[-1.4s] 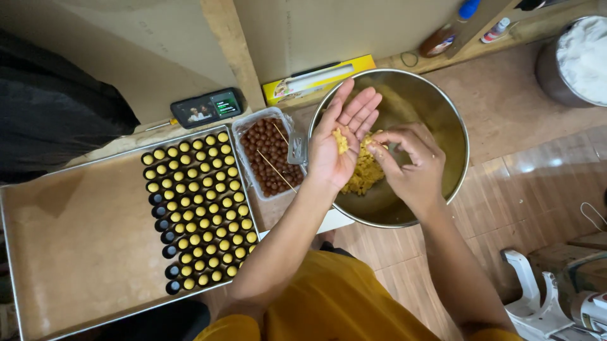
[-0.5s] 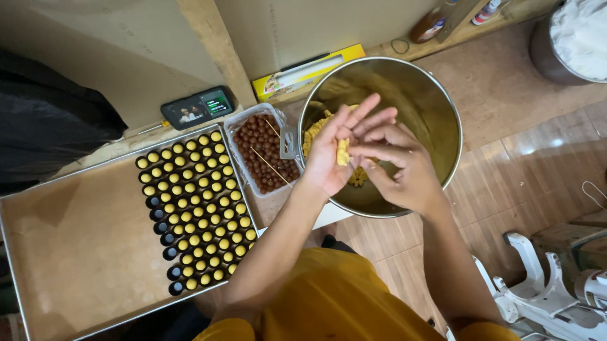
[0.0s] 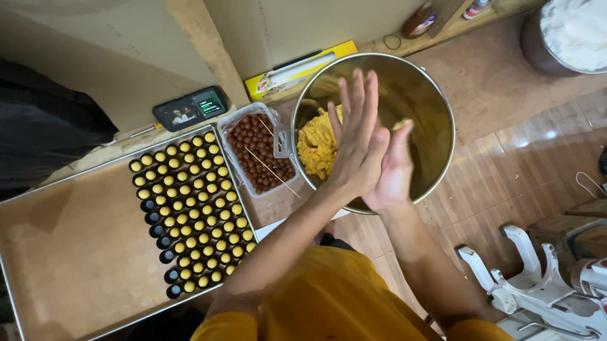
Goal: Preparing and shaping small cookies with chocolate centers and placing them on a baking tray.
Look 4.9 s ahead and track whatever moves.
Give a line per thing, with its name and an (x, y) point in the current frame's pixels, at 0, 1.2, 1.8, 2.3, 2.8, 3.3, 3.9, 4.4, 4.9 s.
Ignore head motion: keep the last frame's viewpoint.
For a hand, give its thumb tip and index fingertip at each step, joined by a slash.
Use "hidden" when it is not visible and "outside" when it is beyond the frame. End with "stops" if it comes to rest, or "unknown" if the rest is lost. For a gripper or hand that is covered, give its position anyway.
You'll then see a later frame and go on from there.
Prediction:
left hand: (393, 135)/(379, 86) (389, 225)/(407, 133) (401, 234)/(447, 195) (403, 262)/(462, 224) (402, 258)/(450, 208) (406, 251)/(457, 198) (389, 298)/(450, 264) (411, 254)/(444, 199) (418, 256)/(452, 189)
right hand: (421, 121)/(375, 90) (431, 162)/(395, 120) (411, 232)/(435, 160) (395, 203)/(382, 159) (398, 222)/(373, 158) (413, 224)/(404, 145) (389, 174)/(365, 146) (414, 178)/(379, 138) (390, 230)/(356, 166)

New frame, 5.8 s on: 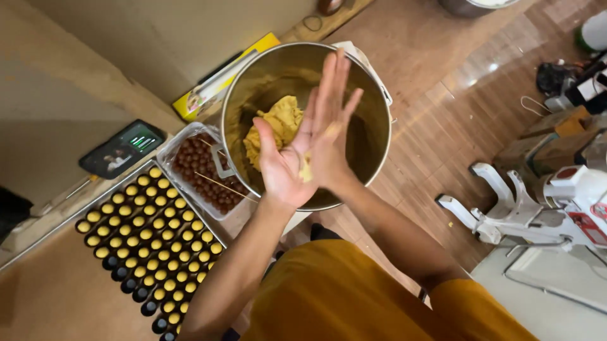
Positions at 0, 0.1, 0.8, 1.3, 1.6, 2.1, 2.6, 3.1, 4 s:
small piece of yellow dough: (306, 169) (306, 159) (311, 174) (300, 161) (293, 170) (277, 162) (274, 164) (232, 214) (205, 269)
wooden skewer: (226, 188) (226, 188) (226, 188) (226, 188) (226, 188) (226, 188) (226, 188) (226, 188) (218, 171)
left hand: (253, 123)/(321, 99) (249, 121)/(313, 94) (245, 136)/(301, 99) (244, 134)/(297, 102) (237, 142)/(293, 111) (212, 141)/(265, 92) (217, 141)/(261, 97) (175, 208)/(214, 157) (166, 268)/(184, 236)
right hand: (331, 125)/(340, 64) (334, 98)/(325, 52) (303, 88)/(315, 35) (391, 56)/(325, 31) (392, 64)/(318, 58) (285, 160)/(292, 83) (277, 156)/(291, 87) (265, 163)/(263, 116) (236, 183)/(224, 171)

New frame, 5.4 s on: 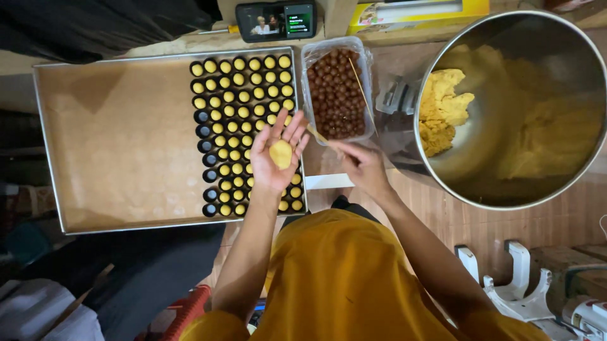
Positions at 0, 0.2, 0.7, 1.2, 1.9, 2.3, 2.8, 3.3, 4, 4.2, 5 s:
small piece of yellow dough: (281, 153) (289, 150) (280, 148) (279, 144) (314, 149) (319, 152) (316, 152) (315, 152) (314, 149) (310, 148) (312, 157)
wooden skewer: (325, 141) (316, 156) (314, 155) (351, 105) stops
brown chocolate ball: (310, 128) (293, 145) (286, 144) (278, 143) hidden hidden hidden (319, 151) (318, 151) hidden hidden
left hand: (266, 126)/(287, 109) (293, 131)/(294, 100) (286, 142)/(278, 98) (257, 118)/(278, 94) (323, 143)/(318, 87) (294, 127)/(319, 91) (277, 122)/(312, 93) (277, 115)/(321, 91) (283, 119)/(325, 92) (283, 119)/(320, 91) (281, 112)/(326, 97)
right hand: (342, 153)/(333, 139) (336, 170)/(326, 158) (343, 172)/(329, 157) (324, 139)/(321, 117) (340, 150)/(339, 128) (326, 154)/(325, 133) (322, 154)/(320, 135) (329, 150)/(328, 130) (320, 157)/(324, 139) (316, 161)/(315, 144) (320, 160)/(320, 143)

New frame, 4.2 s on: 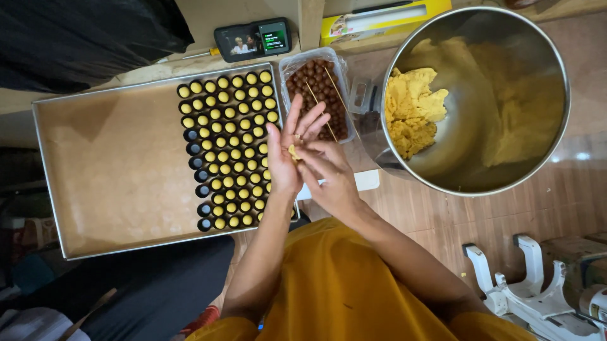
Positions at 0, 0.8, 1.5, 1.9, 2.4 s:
small piece of yellow dough: (294, 152) (298, 161) (294, 167) (298, 163) (300, 168)
left hand: (265, 127)/(300, 97) (264, 120)/(308, 102) (269, 119)/(312, 103) (251, 122)/(296, 95) (247, 128)/(283, 98)

